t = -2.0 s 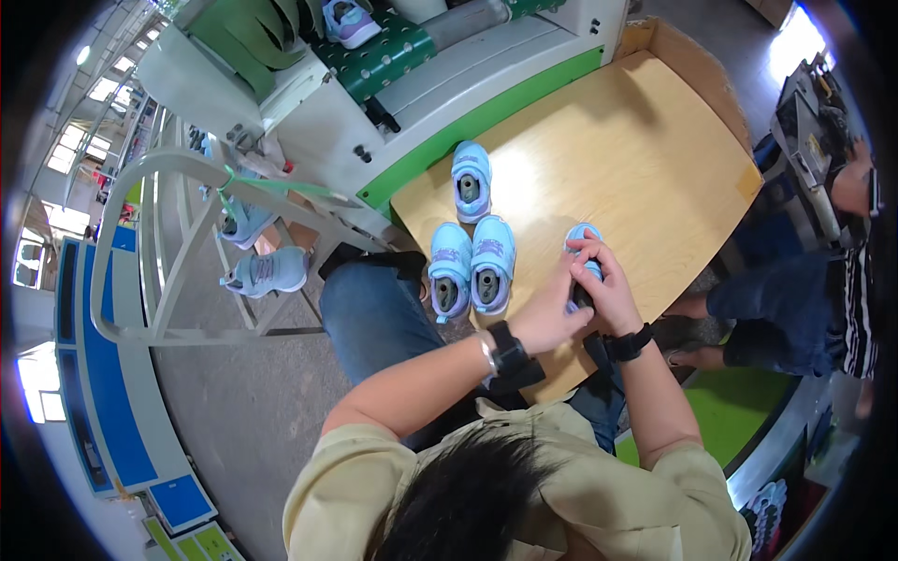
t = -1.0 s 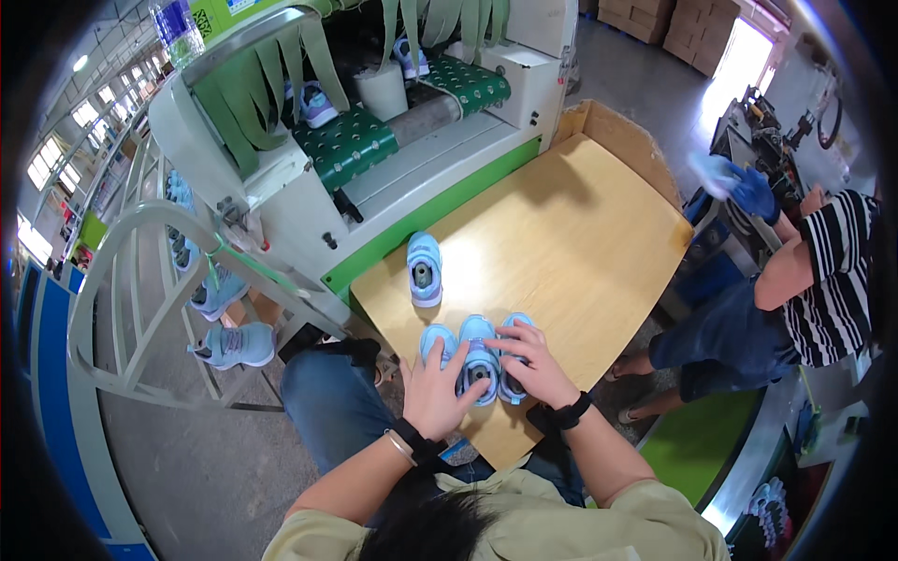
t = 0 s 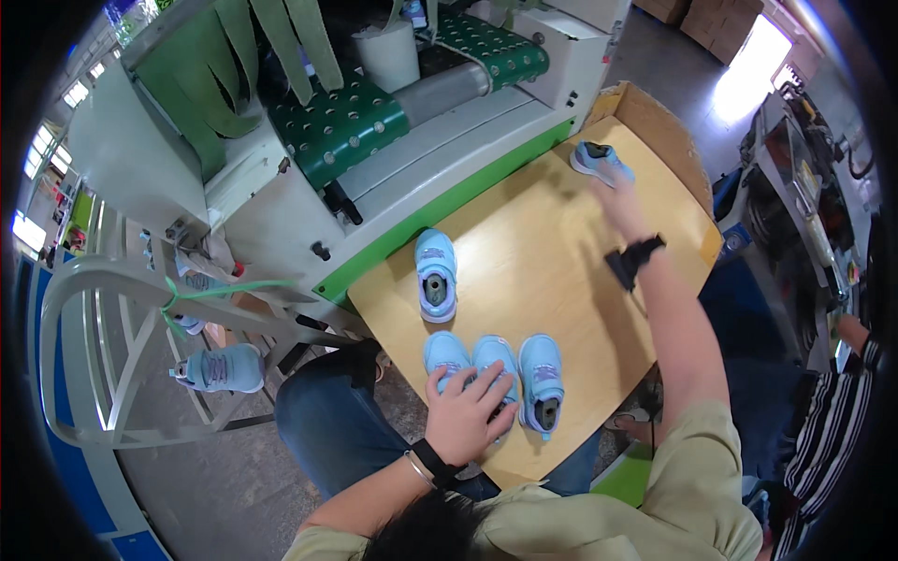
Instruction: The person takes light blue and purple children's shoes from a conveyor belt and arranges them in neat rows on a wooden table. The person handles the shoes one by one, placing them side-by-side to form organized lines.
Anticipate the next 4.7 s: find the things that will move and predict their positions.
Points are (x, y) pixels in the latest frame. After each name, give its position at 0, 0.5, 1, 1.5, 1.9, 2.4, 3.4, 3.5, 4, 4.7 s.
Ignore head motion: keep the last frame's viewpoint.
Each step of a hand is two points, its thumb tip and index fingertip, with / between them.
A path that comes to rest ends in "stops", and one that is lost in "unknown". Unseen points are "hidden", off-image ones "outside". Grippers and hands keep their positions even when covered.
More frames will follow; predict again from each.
light blue child's shoe: (436, 275) (436, 275) (436, 275) (436, 275) (436, 275) (436, 275) (436, 275) (436, 275) (460, 271) (528, 225)
light blue child's shoe: (542, 383) (542, 383) (542, 383) (553, 377) (566, 365) (538, 27) (499, 29) stops
light blue child's shoe: (600, 163) (547, 205) (517, 240) (517, 255) (504, 275) (321, 101) (310, 82) stops
light blue child's shoe: hidden hidden hidden hidden hidden hidden (586, 273) (586, 273) (586, 273) (639, 248)
left hand: (512, 408)/(509, 378) (514, 407)/(514, 380) (510, 401)/(509, 371) (516, 297)/(518, 232) (515, 298)/(502, 247) (338, 91)/(294, 82) (478, 374)/(460, 327) (482, 369)/(460, 324) (472, 408)/(460, 349) (544, 242)/(527, 195)
right hand: (592, 178)/(599, 163) (557, 231)/(561, 214) (511, 241)/(508, 205) (550, 411)/(569, 369) (558, 401)/(586, 359) (535, 69)/(563, 24) (610, 252)/(599, 251) (548, 304)/(553, 283) (486, 270)/(476, 236) (640, 267)/(666, 241)

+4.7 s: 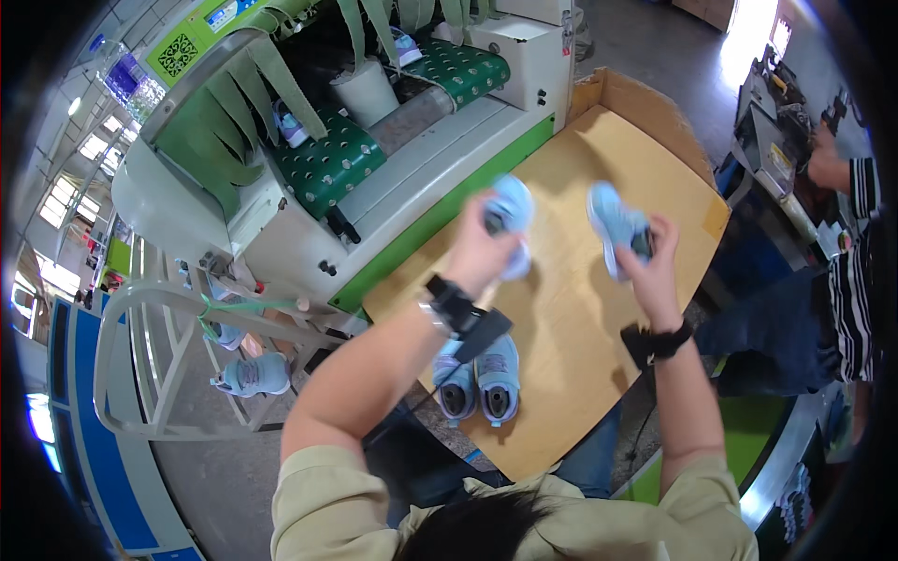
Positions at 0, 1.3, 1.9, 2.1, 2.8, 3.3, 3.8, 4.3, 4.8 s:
light blue child's shoe: (508, 224) (308, 123) (308, 123) hidden hidden hidden hidden hidden hidden
light blue child's shoe: (453, 381) (453, 381) (453, 381) (453, 381) (453, 381) (453, 381) (444, 374) (459, 366) (461, 363)
light blue child's shoe: (497, 377) (497, 377) (497, 377) (497, 377) (519, 368) (438, 53) (411, 61) (411, 61) hidden
light blue child's shoe: (619, 229) (432, 47) hidden hidden hidden hidden hidden hidden hidden
light blue child's shoe: hidden (525, 201) (473, 260) (456, 281) (419, 203) (292, 146) stops
left hand: (519, 238)/(498, 197) (500, 397)/(492, 351) (452, 343)/(449, 314) (420, 315)/(405, 294) (425, 200)/(406, 175) (365, 190)/(315, 175) (483, 406)/(443, 361) (492, 389)/(448, 351) (499, 394)/(451, 353)
right hand: (621, 247)/(646, 217) (532, 203)/(551, 176) (489, 273)/(502, 240) (483, 371)/(491, 322) (531, 396)/(536, 350) (458, 72)/(453, 32) (523, 401)/(511, 351) (518, 419)/(513, 365) (593, 165)/(622, 152)

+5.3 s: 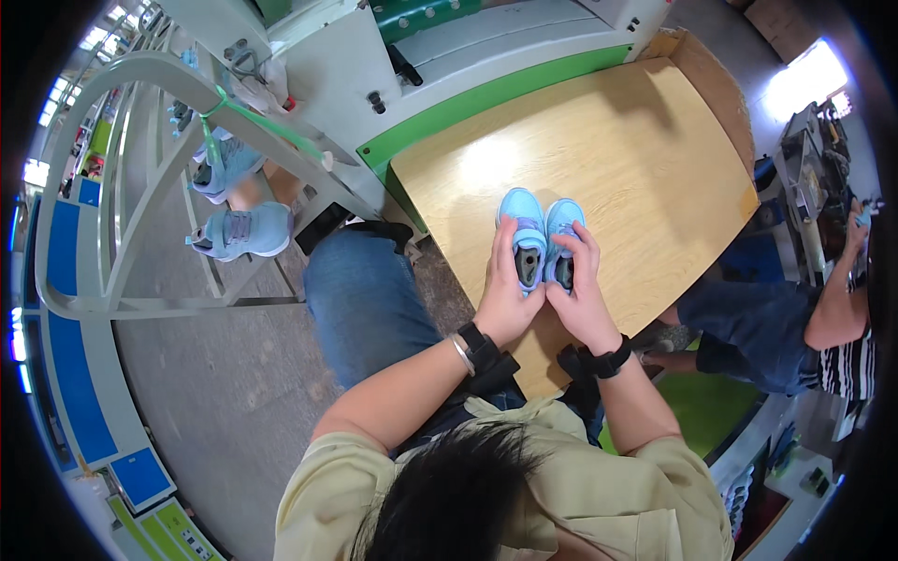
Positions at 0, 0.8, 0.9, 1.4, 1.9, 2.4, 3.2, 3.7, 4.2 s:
light blue child's shoe: hidden hidden hidden hidden (644, 99) (644, 99) (641, 165) (575, 281) (561, 291)
left hand: (540, 282)/(507, 219) (541, 277)/(511, 216) (542, 277)/(511, 216) (537, 295)/(523, 244) (535, 293)/(519, 241) (535, 286)/(495, 229) (543, 288)/(506, 231) (555, 249)/(568, 244) (546, 253)/(558, 257)
right hand: (554, 283)/(553, 240) (554, 267)/(580, 223) (555, 264)/(585, 222) (551, 286)/(588, 241) (547, 285)/(583, 239) (587, 191)/(602, 167) (670, 154)/(672, 141) (612, 219)/(593, 200) (596, 225)/(576, 210)

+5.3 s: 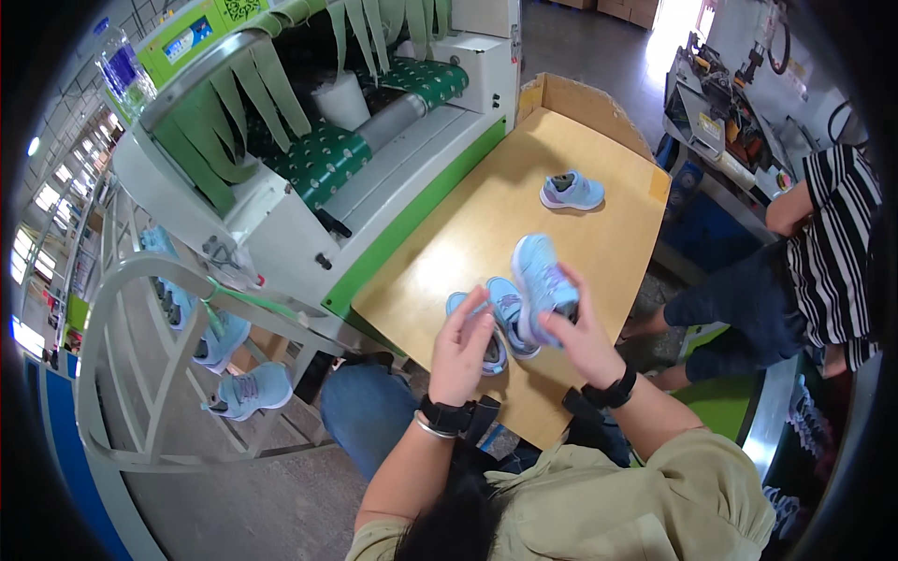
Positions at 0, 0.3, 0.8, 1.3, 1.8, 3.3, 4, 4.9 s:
light blue child's shoe: (572, 192) (572, 192) (558, 208) (579, 293) (580, 287) (575, 284) (568, 296) (568, 296)
light blue child's shoe: hidden hidden hidden hidden hidden (542, 120) (542, 120) (565, 190)
left hand: (487, 316)/(481, 289) (495, 321)/(492, 303) (499, 332)/(487, 307) (500, 328)/(492, 308) (498, 325)/(490, 306) unknown
right hand: (542, 317)/(559, 268) (549, 315)/(554, 282) (546, 184)/(555, 194) (568, 300)/(581, 304) (540, 301)/(549, 283) (543, 300)/(551, 282) (544, 221)/(544, 210) (589, 219)/(589, 208)

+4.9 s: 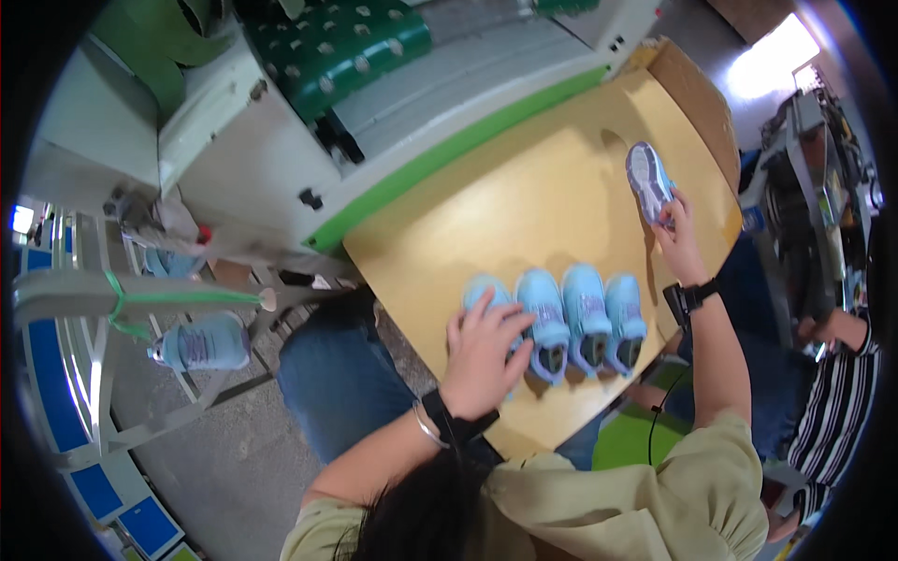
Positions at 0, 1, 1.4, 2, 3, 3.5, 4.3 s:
light blue child's shoe: (490, 316) (468, 317) (458, 324) stops
light blue child's shoe: (651, 185) (646, 326) stops
light blue child's shoe: hidden (644, 102) (644, 102) (643, 151) (673, 305) stops
left hand: (528, 350)/(532, 321) (534, 328)/(526, 291) (544, 349)/(543, 312) (547, 351)/(544, 317) (511, 323)/(511, 302) stops
right hand: (657, 226)/(663, 216) (644, 341)/(656, 309) (654, 141)/(656, 120) (640, 162)/(647, 149) (668, 306)/(683, 294) stops

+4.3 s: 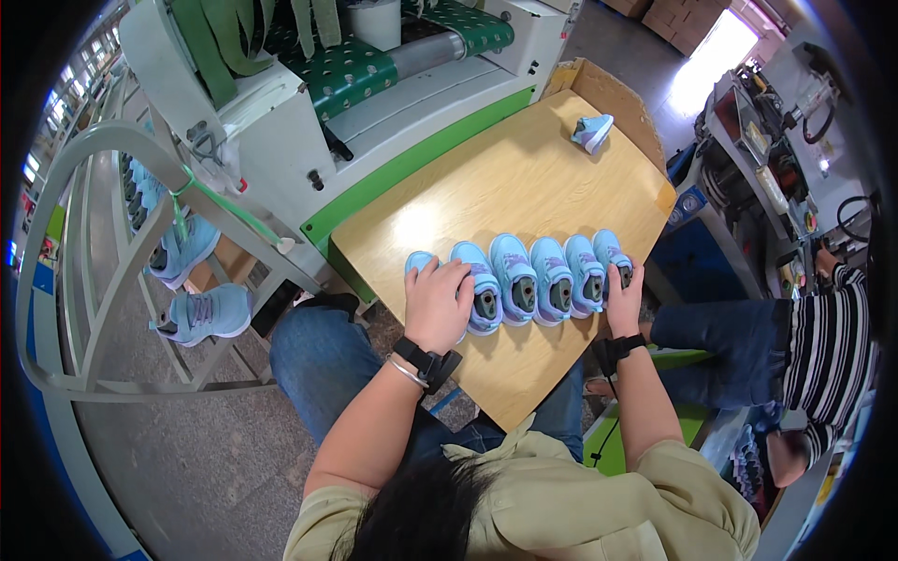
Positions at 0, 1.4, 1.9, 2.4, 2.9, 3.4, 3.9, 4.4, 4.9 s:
light blue child's shoe: (613, 262) (610, 264) (610, 264) (604, 265) (606, 267) (618, 156) (439, 3) stops
light blue child's shoe: (592, 133) (560, 150) (502, 247) (486, 148) (332, 55) (319, 22) stops
light blue child's shoe: hidden hidden hidden (566, 134) (566, 134) (566, 134) (566, 134) (540, 161) (470, 201)
left hand: (470, 282)/(468, 269) (470, 264)/(466, 246) (438, 245)/(495, 233) (406, 140)/(455, 147) (295, 73)/(335, 66) (387, 153)/(414, 145) (408, 185)/(426, 180) (431, 179)/(448, 181) (459, 214)/(449, 181)
right hand: (611, 268)/(624, 257) (583, 169)/(579, 152) (551, 308)/(543, 274) (595, 298)/(625, 262) (596, 298)/(627, 272) (633, 184)/(647, 154) (468, 35)/(483, 3) (560, 186)/(563, 162) (537, 230)/(524, 194)

